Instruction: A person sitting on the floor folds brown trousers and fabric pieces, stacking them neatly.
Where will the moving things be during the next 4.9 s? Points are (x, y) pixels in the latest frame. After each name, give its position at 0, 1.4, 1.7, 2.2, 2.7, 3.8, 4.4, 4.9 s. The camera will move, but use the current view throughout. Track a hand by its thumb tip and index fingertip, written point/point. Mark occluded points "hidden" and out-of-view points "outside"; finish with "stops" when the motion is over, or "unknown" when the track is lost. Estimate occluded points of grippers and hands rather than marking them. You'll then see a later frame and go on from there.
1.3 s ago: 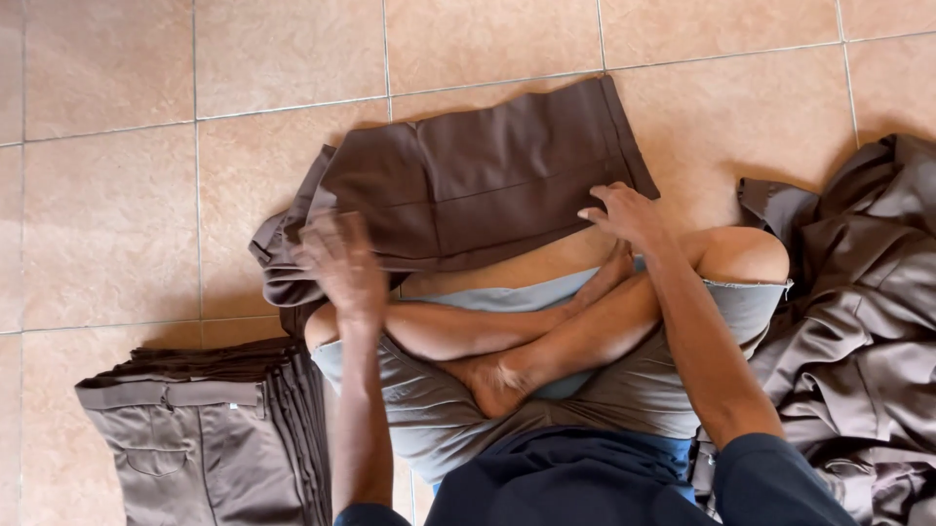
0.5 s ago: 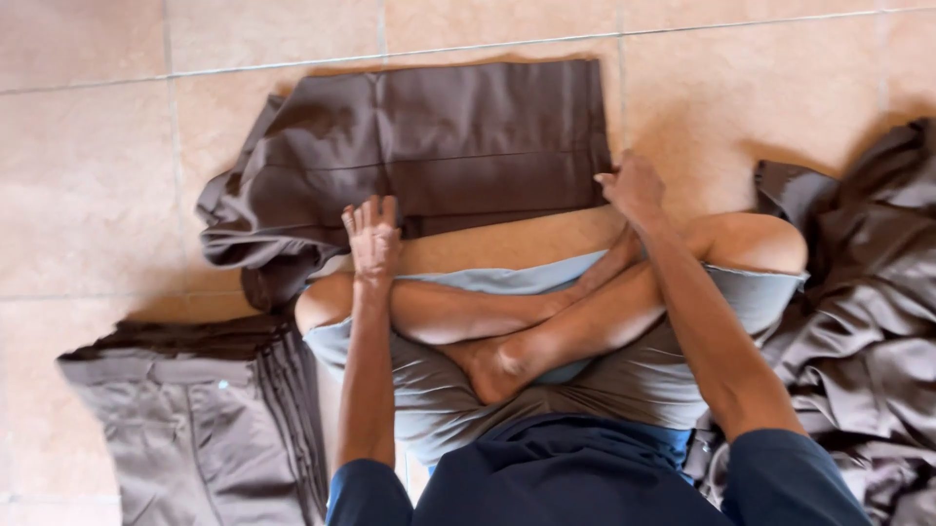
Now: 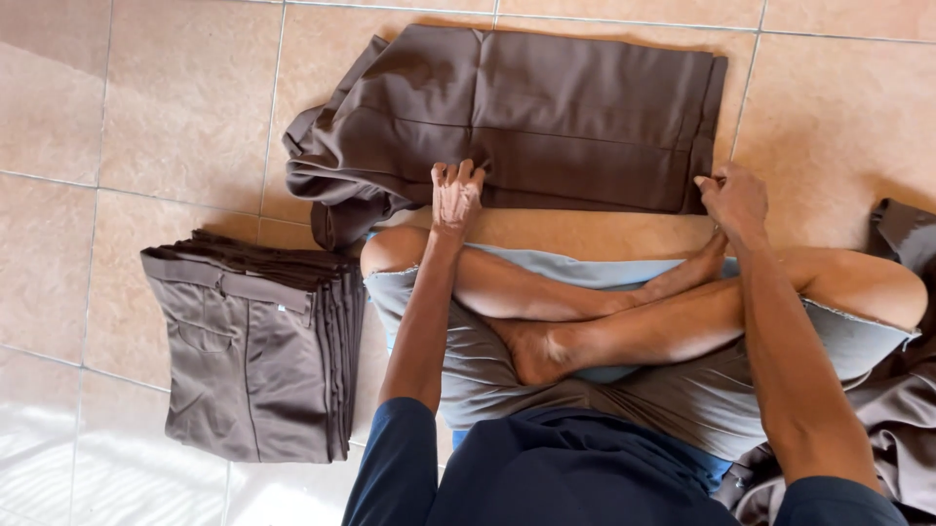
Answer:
brown trousers: (505, 129) (502, 127) (506, 127) (505, 129) (511, 134) (513, 135) (515, 130) (524, 131)
left hand: (476, 180)/(478, 175) (479, 200)/(479, 198) (486, 201)/(488, 196) (486, 208)/(490, 200) (490, 207)/(492, 208) (496, 207)/(496, 212) (504, 214)/(504, 205) (511, 215)/(508, 205)
right hand: (703, 183)/(714, 179) (687, 180)/(692, 180) (700, 180)/(708, 184) (706, 181)/(715, 183) (722, 178)/(728, 185) (735, 163)/(741, 170) (737, 136)/(735, 157) (731, 146)/(754, 154)

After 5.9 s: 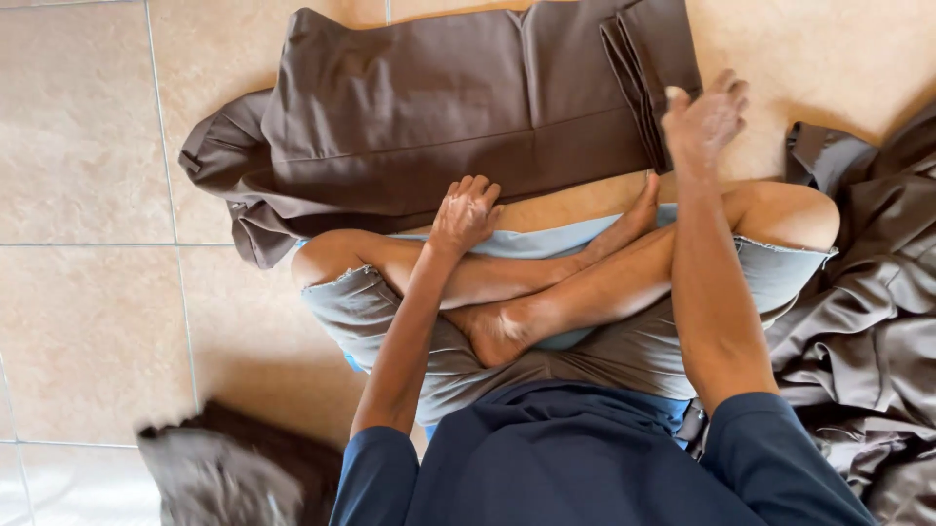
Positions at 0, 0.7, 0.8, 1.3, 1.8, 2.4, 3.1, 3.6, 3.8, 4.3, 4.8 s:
brown trousers: (446, 120) (436, 119) (425, 121) (393, 136) (421, 132) (498, 133) (494, 125) (517, 102) (511, 96) (498, 116) (492, 107)
left hand: (495, 206)/(493, 192) (487, 175)/(488, 170) (460, 163)/(475, 159) (422, 174)/(412, 169) (431, 167)/(429, 162) (467, 214)/(441, 187) (355, 177)/(344, 220) (388, 67)/(385, 74) (359, 121)/(360, 107) (350, 172)/(338, 185) (369, 187)/(361, 203)
right hand: (679, 98)/(710, 79) (621, 96)/(618, 83) (556, 110)/(550, 99) (583, 126)/(590, 125) (606, 108)/(621, 107) (540, 210)/(544, 156) (524, 203)/(527, 155) stops

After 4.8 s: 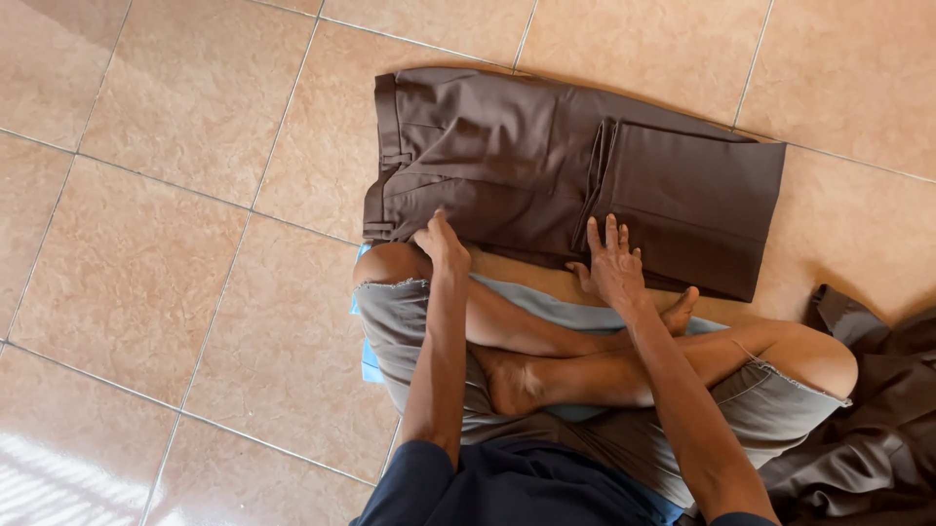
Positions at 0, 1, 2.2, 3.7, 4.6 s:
brown trousers: (573, 175) (577, 179) (586, 166) (574, 178) (491, 158)
left hand: (440, 214)/(424, 226) (571, 257)/(571, 249) (587, 271)/(604, 244) (577, 231)/(569, 227) (542, 244)/(549, 233)
right hand: (575, 267)/(592, 221) (688, 249)/(688, 235) (710, 223)/(711, 215) (772, 221)/(780, 225) (551, 158)/(563, 150)

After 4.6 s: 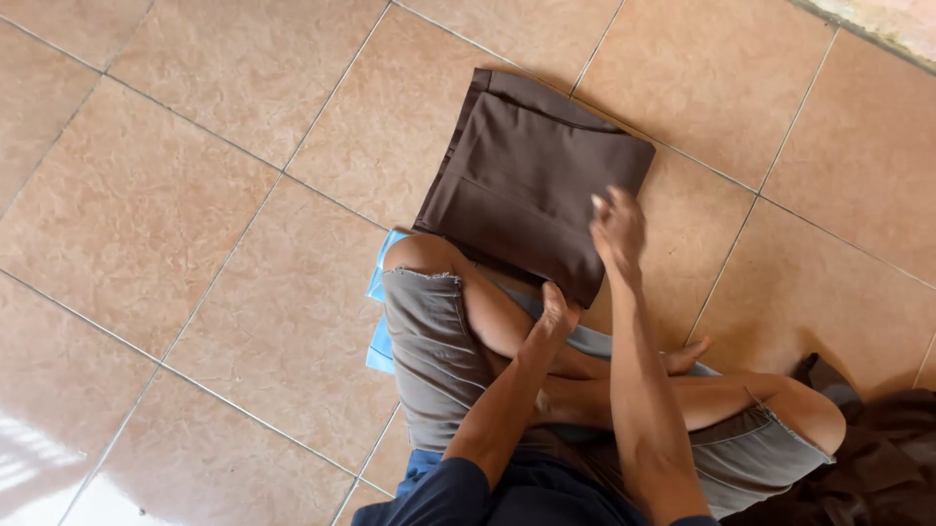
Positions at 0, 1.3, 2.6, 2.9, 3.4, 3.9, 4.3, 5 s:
brown trousers: (534, 183) (612, 220) (660, 136) (612, 183) (617, 186) (624, 192) (621, 192) (660, 198)
left hand: (561, 275)/(567, 266) (521, 232)/(511, 232) (713, 212)/(724, 219) (613, 316)/(623, 279) (555, 257)/(537, 242) (567, 258)/(550, 247) (519, 181)/(493, 162) (566, 275)/(557, 278)
right hand: (601, 199)/(612, 193) (691, 238)/(737, 227) (691, 222)/(665, 222) (663, 272)/(658, 279) (619, 273)/(630, 290) (638, 272)/(665, 284) (651, 273)/(651, 282) (717, 252)/(742, 229)

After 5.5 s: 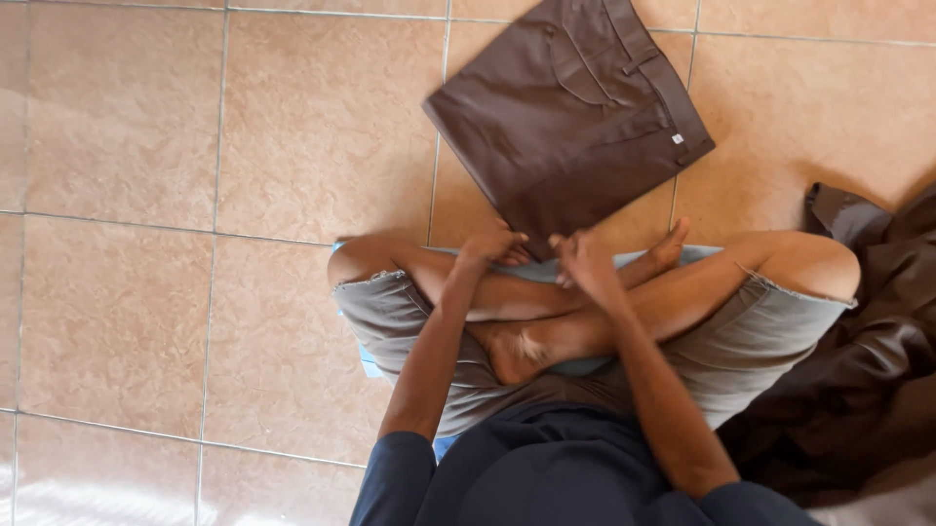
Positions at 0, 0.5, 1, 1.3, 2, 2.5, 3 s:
brown trousers: (570, 120) (574, 125) (571, 111) (548, 108) (522, 135) (529, 141) (534, 147)
left hand: (526, 242)/(521, 250) (457, 144)/(455, 157) (523, 213)/(505, 219) (470, 194)/(459, 191) (422, 181)/(417, 187) (432, 182)/(418, 187) (445, 167)/(426, 170)
right hand: (558, 240)/(568, 259) (552, 256)/(557, 266) (553, 250)/(555, 259) (564, 245)/(561, 246) (603, 186)/(618, 184) (624, 163)/(637, 167) (618, 149)/(636, 155)

